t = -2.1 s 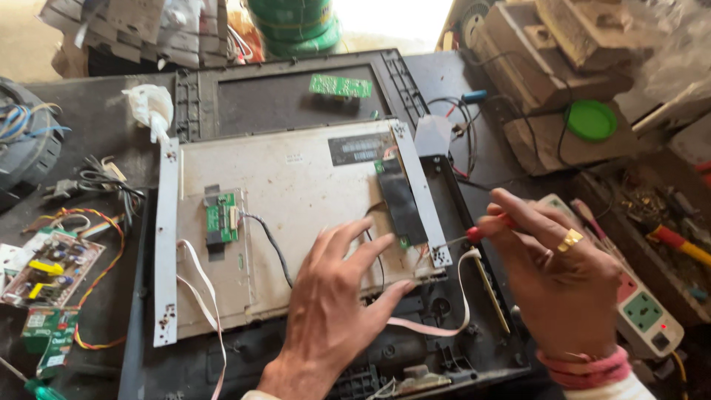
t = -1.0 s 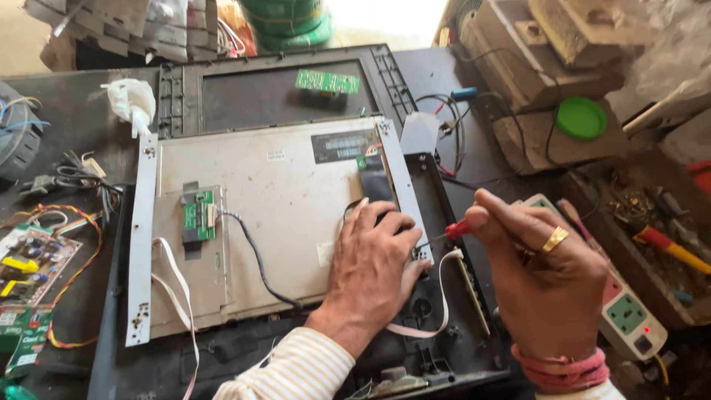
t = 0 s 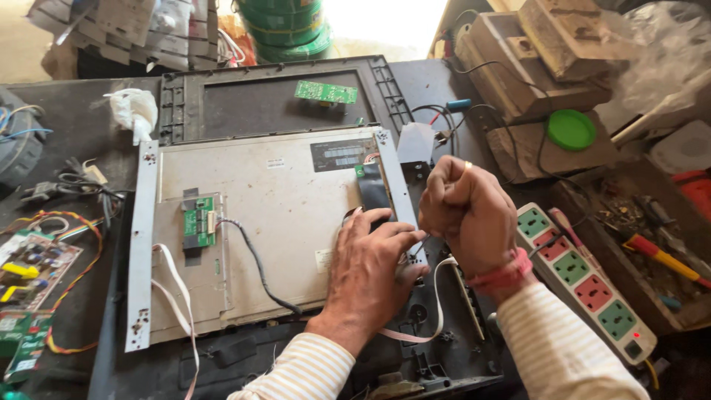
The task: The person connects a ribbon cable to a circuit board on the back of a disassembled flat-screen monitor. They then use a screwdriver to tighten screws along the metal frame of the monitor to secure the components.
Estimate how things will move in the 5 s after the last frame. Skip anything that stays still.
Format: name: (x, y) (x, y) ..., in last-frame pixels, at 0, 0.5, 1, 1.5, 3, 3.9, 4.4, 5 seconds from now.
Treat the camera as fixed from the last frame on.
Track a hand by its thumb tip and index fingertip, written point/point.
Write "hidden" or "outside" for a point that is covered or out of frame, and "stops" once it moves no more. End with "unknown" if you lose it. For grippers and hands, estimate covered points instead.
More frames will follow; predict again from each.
red-handled screwdriver: (431, 234) (438, 226) (446, 217) (458, 218) (443, 223) (437, 221) (440, 227) (444, 235)
left hand: (423, 271)/(420, 238) (424, 256)/(418, 247) (417, 275)/(418, 238) (408, 273)/(422, 239) (408, 271)/(419, 239) (420, 276)/(419, 245) (416, 267)/(420, 250) (417, 259)/(420, 249)
right hand: (453, 182)/(447, 197) (440, 193)/(441, 213) (425, 219)/(440, 171) (435, 226)/(448, 178) (435, 224)/(442, 175) (459, 196)/(440, 194) (444, 202)/(441, 216) (464, 210)/(453, 207)

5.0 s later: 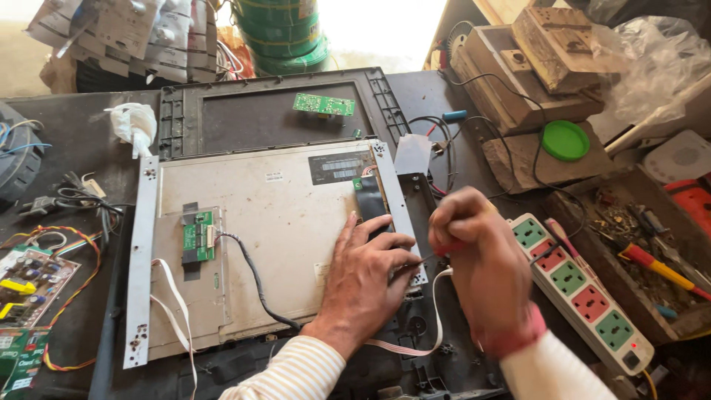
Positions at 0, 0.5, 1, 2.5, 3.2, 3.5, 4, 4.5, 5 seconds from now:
red-handled screwdriver: (444, 248) (428, 250) (436, 250) (418, 255) (419, 255) (430, 245) (427, 250) (469, 237) (473, 235)
left hand: (417, 270)/(420, 261) (411, 275)/(415, 263) (416, 289)/(413, 242) (386, 309)/(368, 235) (374, 303)/(364, 239) (377, 300)/(365, 234) (378, 301)/(365, 235) (382, 303)/(358, 234) (397, 292)/(407, 301)
right hand: (464, 223)/(453, 220) (448, 215)/(450, 222) (469, 216)/(451, 192) (412, 257)/(431, 252) (429, 266)/(436, 254) (422, 263)/(423, 258) (404, 259)/(418, 241) (434, 224)/(461, 212) (475, 216)/(488, 199)

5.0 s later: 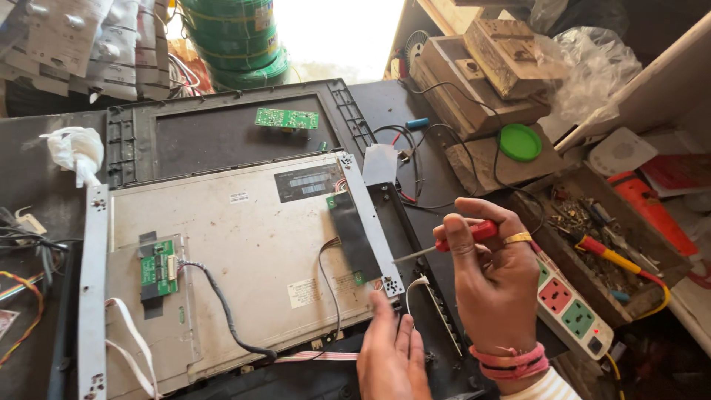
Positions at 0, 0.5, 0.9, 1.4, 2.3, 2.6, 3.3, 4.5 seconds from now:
red-handled screwdriver: (450, 243) (456, 258) (432, 245) (423, 247) (406, 260) (401, 249) (424, 248) (417, 251)
left hand: (378, 304)/(388, 312) (349, 299)/(378, 294) stops
right hand: (450, 225)/(461, 206) (499, 217)/(467, 225) (463, 209)/(444, 220) (451, 211)/(432, 226) (435, 214)/(423, 214) (410, 218)/(398, 231) (451, 213)/(431, 210) (440, 217)/(418, 210)

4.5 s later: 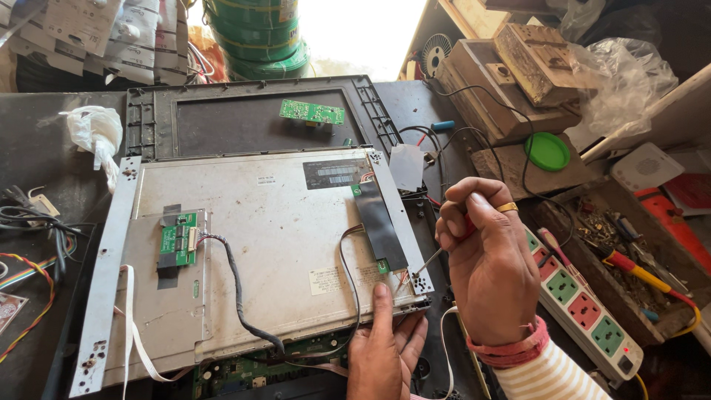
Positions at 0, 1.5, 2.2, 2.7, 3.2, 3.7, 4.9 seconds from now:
red-handled screwdriver: (458, 234) (459, 232) (430, 260) (456, 244) (443, 245) (445, 247) (452, 245)
right hand: (483, 200)/(461, 192) (479, 199)/(469, 195) (457, 215)/(447, 225) (489, 210)/(478, 185) (464, 177)/(454, 180) (462, 194)/(447, 206) (466, 231)/(473, 199)

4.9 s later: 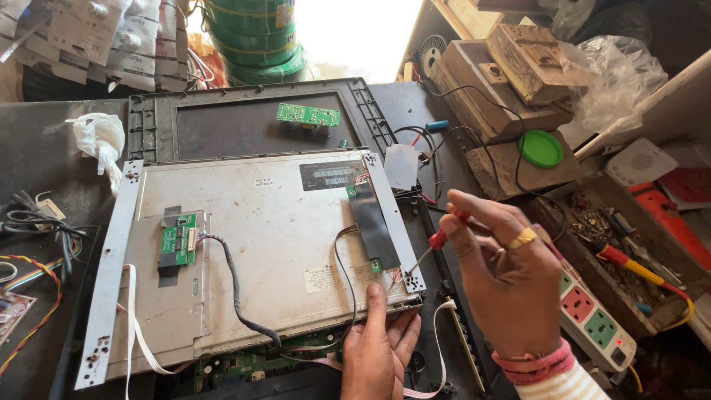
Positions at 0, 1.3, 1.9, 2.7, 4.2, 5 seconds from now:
red-handled screwdriver: (438, 239) (437, 240) (432, 243) (435, 239) (434, 251) (440, 261)
left hand: (370, 286)/(391, 289) (372, 287)/(392, 289) (387, 284)/(397, 285) (402, 292)/(399, 289) (405, 298)/(401, 293) (404, 301)/(400, 293)
right hand: (450, 226)/(457, 195) (445, 225)/(449, 193) (445, 233)/(450, 200) (450, 234)/(448, 198) (444, 238)/(445, 204) (450, 249)/(456, 214)

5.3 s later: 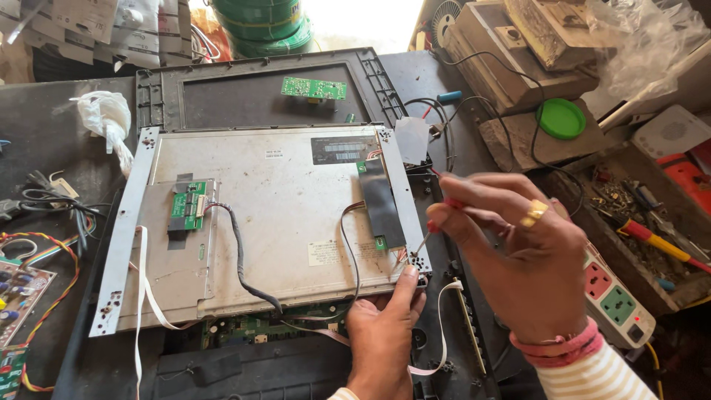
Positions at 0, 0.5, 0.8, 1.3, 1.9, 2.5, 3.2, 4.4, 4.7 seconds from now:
red-handled screwdriver: (435, 224) (436, 223) (436, 218) (437, 222) (439, 221) (453, 267) (483, 197) (430, 208) (435, 205)
metal-backed LCD monitor panel: (267, 221) (267, 222) (266, 221) (266, 222) (265, 220) (266, 225) (262, 225) (285, 216) (285, 218)
left hand: (411, 274)/(406, 264) (411, 274)/(407, 265) (411, 275)/(407, 267) (411, 276)/(406, 264) (411, 273)/(408, 265) (410, 272)/(408, 266) (408, 254)/(407, 250) (161, 232)/(125, 239) (168, 231)/(114, 243)
right hand: (449, 217)/(450, 177) (454, 214)/(452, 178) (445, 221)/(442, 184) (458, 211)/(458, 174) (460, 208)/(454, 174) (411, 260)/(421, 252) (480, 169)/(457, 162) (399, 202)/(411, 183) (408, 201)/(410, 184)

